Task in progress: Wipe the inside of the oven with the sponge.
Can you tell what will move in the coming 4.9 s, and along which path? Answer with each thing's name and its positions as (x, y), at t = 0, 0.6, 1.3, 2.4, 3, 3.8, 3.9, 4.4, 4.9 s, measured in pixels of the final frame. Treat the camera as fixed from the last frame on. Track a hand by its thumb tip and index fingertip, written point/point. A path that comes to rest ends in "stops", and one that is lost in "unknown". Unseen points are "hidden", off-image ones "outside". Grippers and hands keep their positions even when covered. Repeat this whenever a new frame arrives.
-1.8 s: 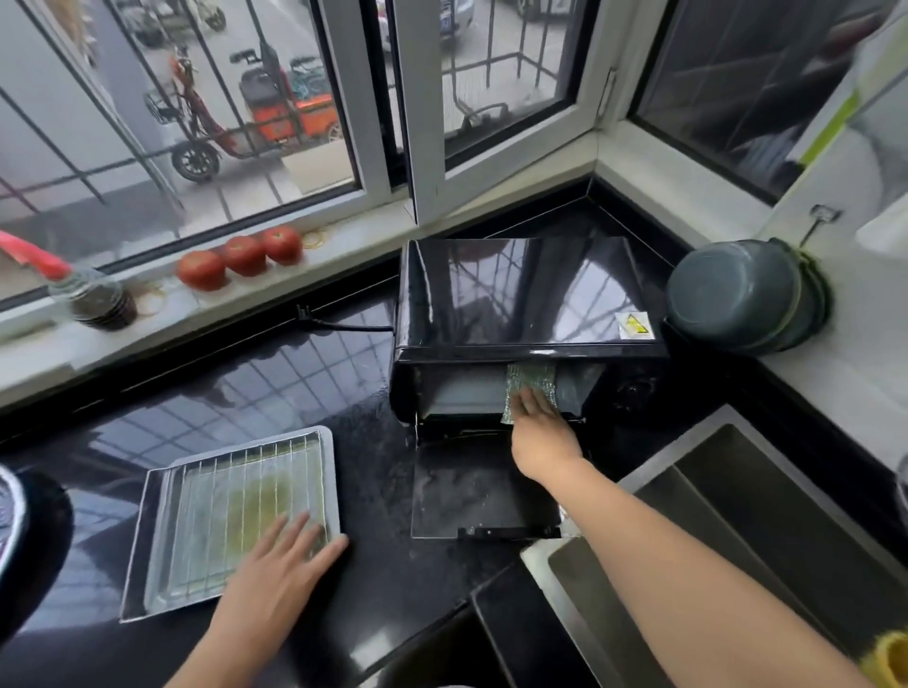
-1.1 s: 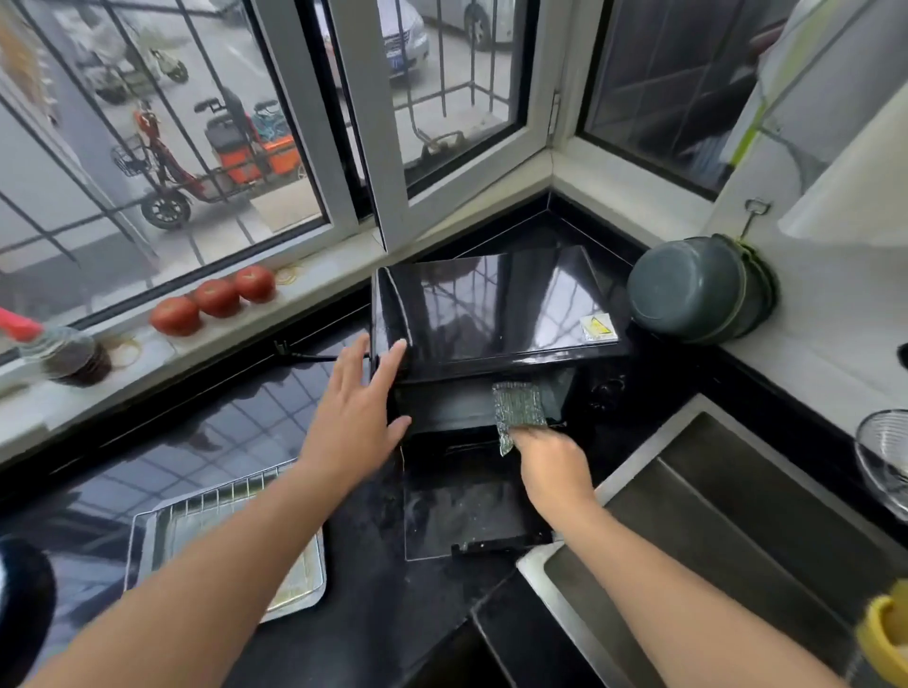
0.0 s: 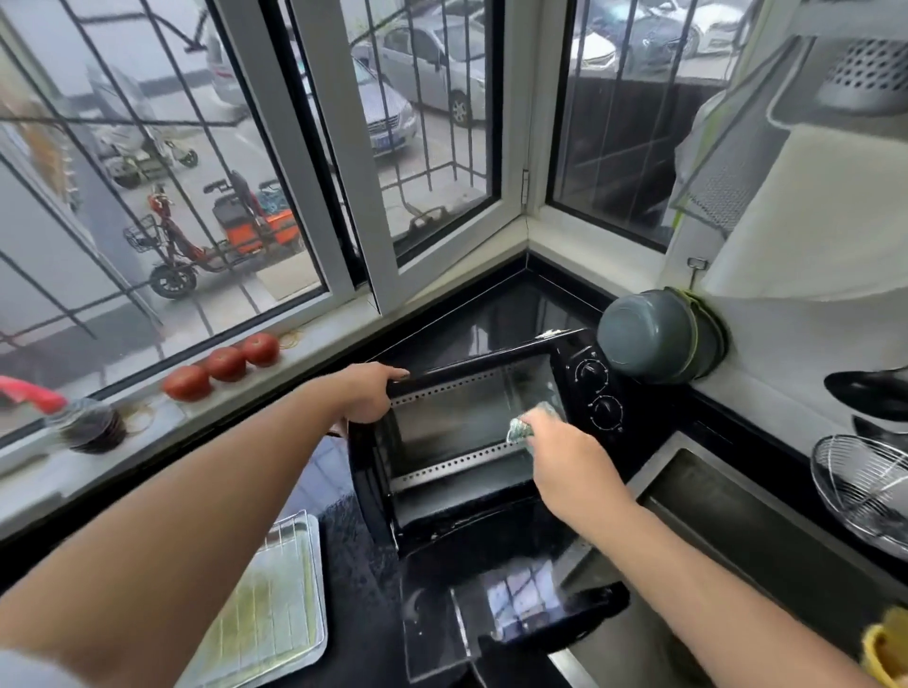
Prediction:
black toaster oven: (490, 433) (479, 422) (477, 414) (481, 419) (487, 415) stops
green mesh scouring sponge: (525, 426) (502, 402) (495, 402) (480, 416) (453, 448) (425, 482) (448, 475) (468, 469) (425, 486)
left hand: (371, 393)/(411, 370) (380, 383)/(394, 344) (355, 477)/(399, 437) (377, 516)/(443, 492) (371, 511)/(440, 485) (379, 505)/(442, 480) stops
right hand: (540, 439)/(525, 433) (518, 392)/(507, 383) (507, 381)/(499, 377) (494, 409)/(484, 404) (415, 427)/(435, 460) (399, 427)/(407, 463) (412, 422)/(432, 460) (419, 419)/(438, 461) (393, 434)/(404, 466)

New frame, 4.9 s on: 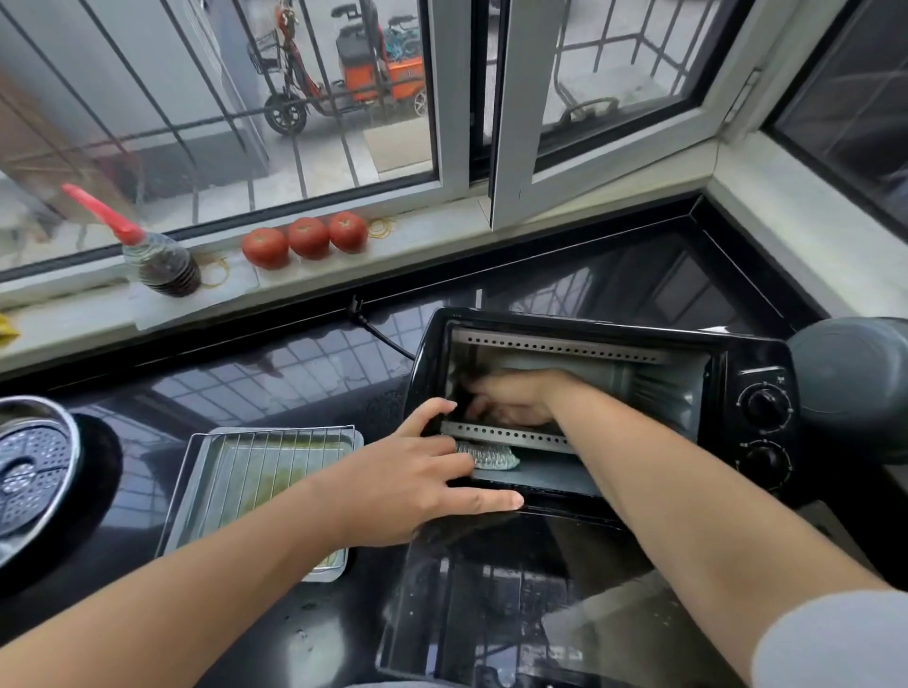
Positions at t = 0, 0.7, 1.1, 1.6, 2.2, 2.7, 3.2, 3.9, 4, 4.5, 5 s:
green mesh scouring sponge: (487, 454) (492, 444) (572, 456) (516, 447) (485, 446) (516, 457) (533, 459) (558, 463) (557, 462) (552, 459) (522, 461)
left hand: (433, 482)/(518, 484) (432, 482)/(520, 483) (427, 488)/(517, 486) (426, 485)/(520, 485) (425, 495)/(516, 495) (425, 500)/(518, 502) (430, 497)/(519, 499) (431, 497)/(521, 498) (430, 498)/(522, 496) (429, 492)/(523, 493) (436, 493)/(521, 487)
right hand: (469, 386)/(469, 421) (491, 416)/(484, 415) (557, 420)/(564, 429) (522, 425)/(536, 435) (471, 404)/(473, 418) (515, 411)/(523, 432) (562, 419)/(567, 436) (523, 409)/(543, 437) (577, 422)/(589, 437) (521, 406)/(546, 438) (483, 429)/(503, 430)

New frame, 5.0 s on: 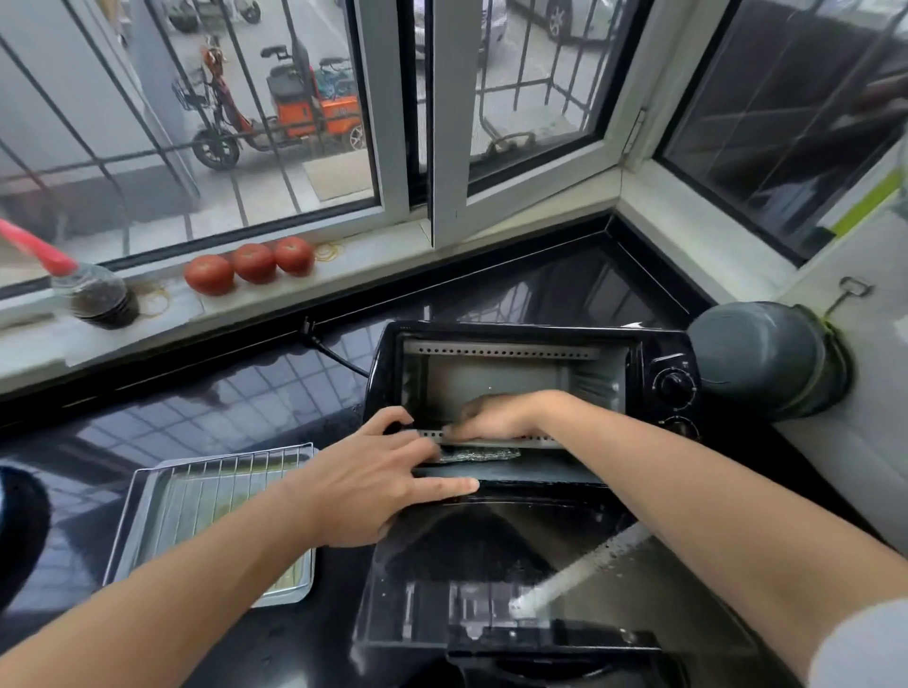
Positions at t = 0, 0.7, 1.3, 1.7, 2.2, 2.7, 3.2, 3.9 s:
green mesh scouring sponge: (478, 454) (451, 461) (503, 461) (446, 431) (455, 431) (446, 441) (469, 437) (502, 434)
right hand: (440, 426)/(459, 429) (470, 459)/(452, 467) (514, 444)/(520, 455) (447, 415)/(453, 429) (466, 407)/(473, 406) (465, 451)/(450, 424) (488, 446)/(474, 418) (525, 431)/(517, 417)

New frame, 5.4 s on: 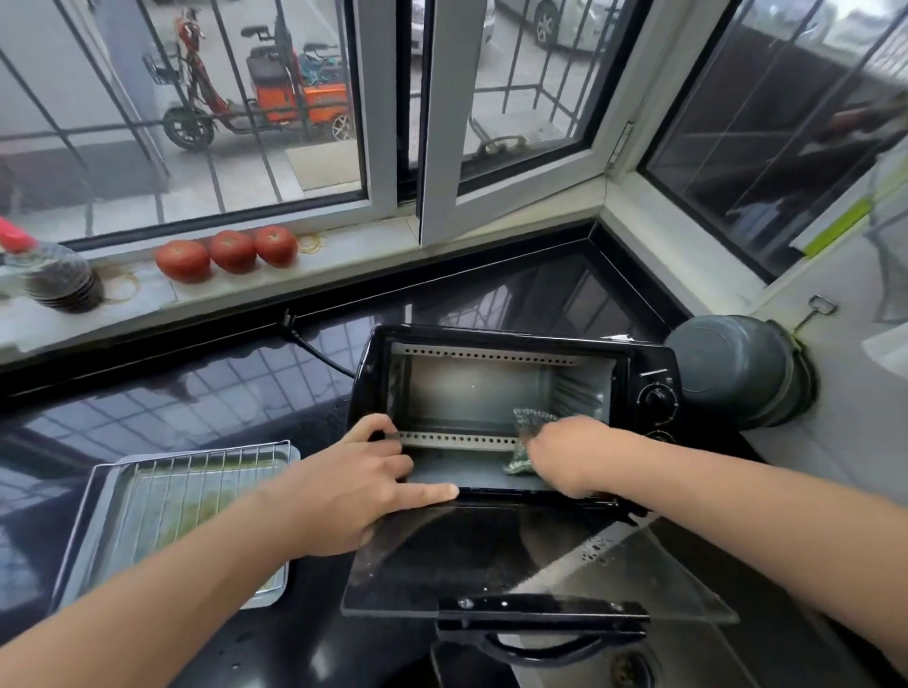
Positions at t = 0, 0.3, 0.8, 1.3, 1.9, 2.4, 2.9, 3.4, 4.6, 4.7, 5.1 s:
green mesh scouring sponge: (528, 437) (433, 442) (425, 416) (420, 420) (526, 426) (506, 423) (512, 434) (438, 434) (506, 425) (491, 424) hidden
left hand: (387, 491)/(458, 475) (371, 503)/(452, 481) (372, 500)/(455, 477) (368, 502)/(451, 477) (385, 478)/(456, 461) (384, 490)/(460, 466) (370, 487)/(457, 466) (377, 488)/(461, 467) (393, 474)/(462, 461) (391, 480)/(463, 466) (383, 497)/(450, 476)
right hand: (557, 456)/(529, 438) (460, 447)/(457, 450) (414, 410)/(412, 401) (415, 418)/(414, 414) (501, 417)/(506, 412) (485, 419)/(489, 410) (461, 401)/(485, 401) (427, 407)/(431, 413) (472, 415)/(513, 413) (466, 418)/(500, 421) (479, 421)/(490, 418)

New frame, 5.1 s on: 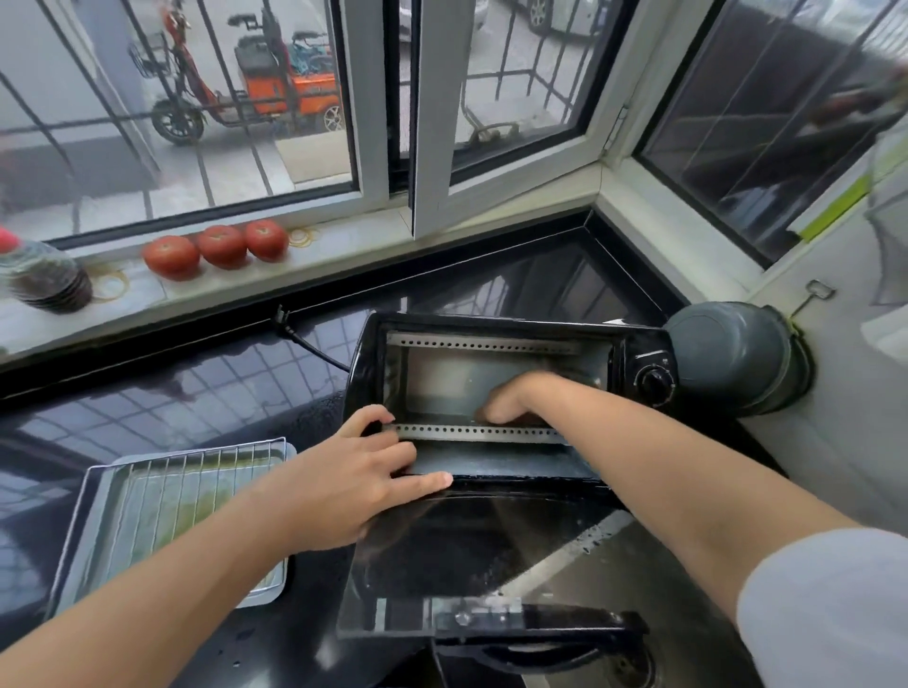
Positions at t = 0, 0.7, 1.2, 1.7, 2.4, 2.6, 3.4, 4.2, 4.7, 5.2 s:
black toaster oven: (511, 401) (515, 393) (516, 394) (512, 386) (488, 369) (489, 369) (497, 359) stops
green mesh scouring sponge: hidden hidden (479, 405) (422, 372) (462, 373) (442, 367) (421, 377) (490, 370) (418, 357) (493, 364)
left hand: (380, 490)/(448, 469) (350, 478)/(389, 454) (342, 484)/(389, 460) (336, 459)/(386, 441) (342, 410)/(368, 409) (336, 412)/(378, 405) (364, 388)/(389, 389) (375, 384)/(391, 389) (376, 390)/(394, 392) (373, 395)/(392, 396)
right hand: (477, 412)/(488, 410) (432, 403)/(435, 396) (500, 403)/(500, 421) (420, 381)/(423, 375) (460, 399)/(462, 410) (456, 389)/(433, 374) (430, 390)/(406, 383) (495, 398)/(487, 384) (452, 383)/(413, 361) (491, 403)/(496, 372)

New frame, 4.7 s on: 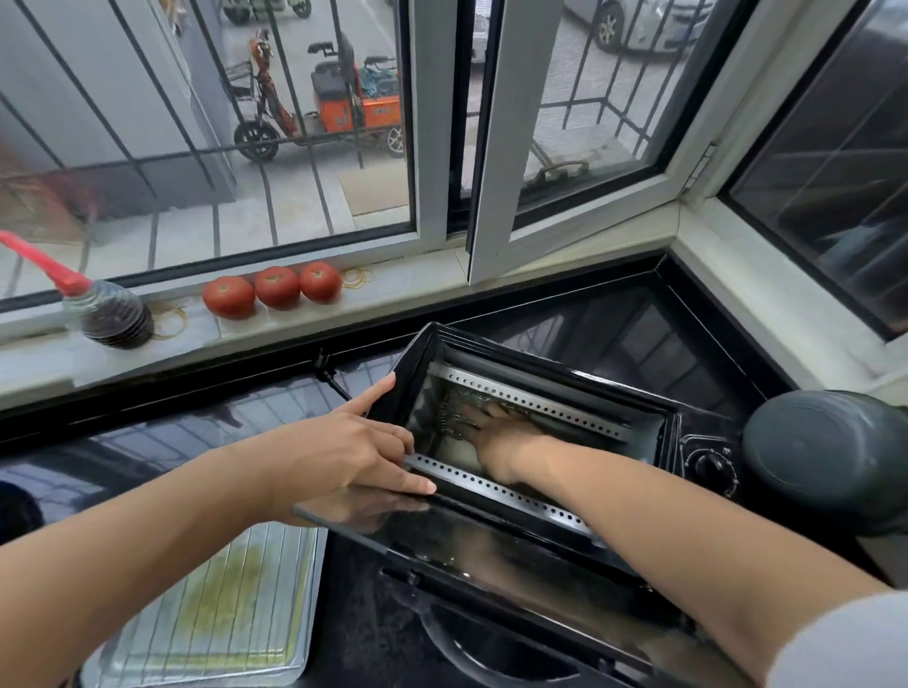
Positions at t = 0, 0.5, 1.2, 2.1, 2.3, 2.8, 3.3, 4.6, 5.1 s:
green mesh scouring sponge: (465, 418) (548, 434) hidden (571, 446) (568, 448) (577, 447) (568, 440) (459, 409) (480, 439)
left hand: (419, 485)/(438, 483) (415, 491)/(435, 485) (413, 484)/(443, 481) (399, 485)/(438, 481) (403, 488)/(439, 485) (400, 486)/(441, 482) (409, 485)/(445, 477) (418, 490)/(442, 483) (401, 493)/(440, 487)
right hand: (501, 453)/(460, 421) (544, 482)/(550, 442) (548, 474)/(548, 479) (531, 467)/(533, 469) (533, 465)/(533, 464) (538, 469)/(544, 469) (523, 459)/(542, 446) (504, 430)/(453, 408) (496, 431)/(482, 404)

